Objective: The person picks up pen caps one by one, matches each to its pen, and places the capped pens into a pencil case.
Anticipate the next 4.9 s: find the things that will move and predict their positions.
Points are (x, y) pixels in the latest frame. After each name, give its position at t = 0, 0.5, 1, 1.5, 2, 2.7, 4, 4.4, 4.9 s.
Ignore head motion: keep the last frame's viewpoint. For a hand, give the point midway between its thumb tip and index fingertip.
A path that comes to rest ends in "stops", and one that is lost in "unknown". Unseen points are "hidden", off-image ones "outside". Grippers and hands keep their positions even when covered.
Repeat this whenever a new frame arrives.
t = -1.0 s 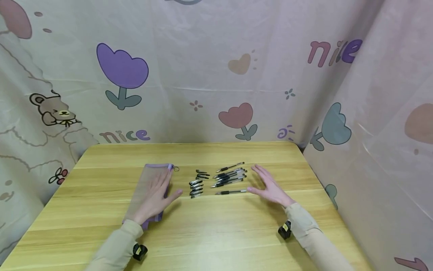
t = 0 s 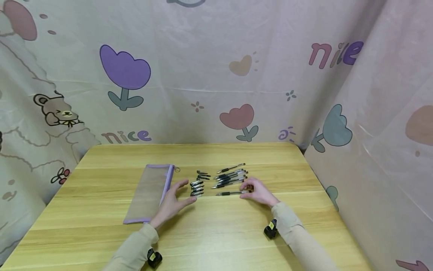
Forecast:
clear and black pen cap: (198, 196) (198, 196) (198, 196) (197, 195) (197, 196) (198, 196) (201, 199) (205, 200) (206, 200)
left hand: (186, 191) (187, 193) (190, 198) (191, 199) (191, 198) (192, 199) (195, 200) (198, 201) (199, 201)

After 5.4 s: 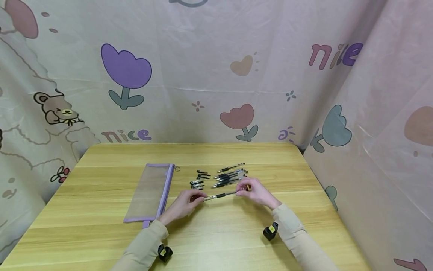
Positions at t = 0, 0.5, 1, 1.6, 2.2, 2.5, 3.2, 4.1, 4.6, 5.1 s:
black gel pen: (228, 194) (227, 194) (228, 194) (225, 194) (223, 197) (222, 197) (220, 197) (220, 197) (219, 198) (218, 203)
right hand: (232, 196) (231, 196) (232, 195) (228, 196) (225, 198) (225, 199) (223, 199) (223, 199) (223, 201) (225, 206)

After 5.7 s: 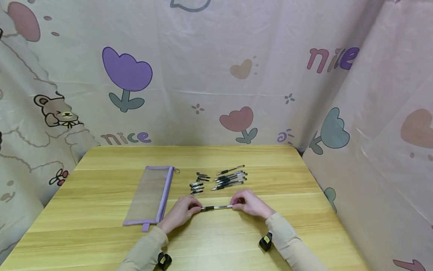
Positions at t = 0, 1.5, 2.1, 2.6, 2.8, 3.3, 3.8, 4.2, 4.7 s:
left hand: (197, 211) (193, 204) stops
right hand: (227, 210) (229, 200) (229, 189) stops

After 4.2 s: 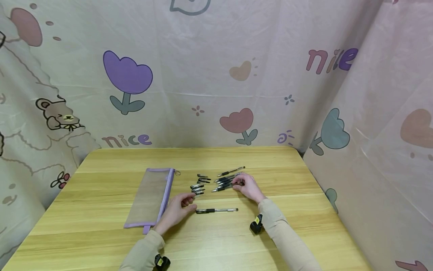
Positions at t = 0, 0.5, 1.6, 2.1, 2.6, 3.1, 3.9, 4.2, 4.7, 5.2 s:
left hand: (191, 204) (191, 204) (190, 203) (190, 202) (189, 198) (189, 198) (189, 198) (190, 198) (190, 199) (189, 195)
right hand: (228, 187) (227, 188) (228, 191) (229, 192) (231, 193) stops

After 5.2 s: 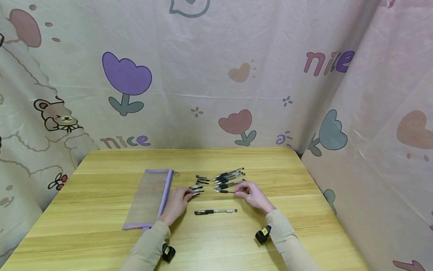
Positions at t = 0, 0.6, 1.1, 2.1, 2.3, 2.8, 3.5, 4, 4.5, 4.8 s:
black gel pen: (231, 192) (229, 191) (227, 192) (224, 194) (223, 194) (221, 195) (220, 196) stops
clear and black pen cap: (196, 194) (199, 195) (203, 195) (206, 196) (206, 197) (205, 197) (205, 198) (203, 198) stops
left hand: (188, 196) (192, 196) (196, 197) (199, 198) (199, 198) (200, 199) (199, 200) (200, 199) (196, 199) (197, 204)
right hand: (231, 196) (229, 194) (227, 195) (224, 196) (223, 197) (221, 198) (219, 198) (218, 198) (224, 198) (227, 201)

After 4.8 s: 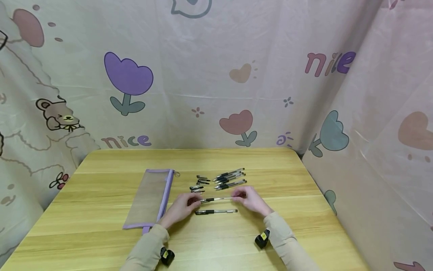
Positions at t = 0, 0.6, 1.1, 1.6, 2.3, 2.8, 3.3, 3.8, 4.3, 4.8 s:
right hand: (227, 201) (227, 208) (227, 209) (227, 209) (227, 209) (229, 197) (232, 186) stops

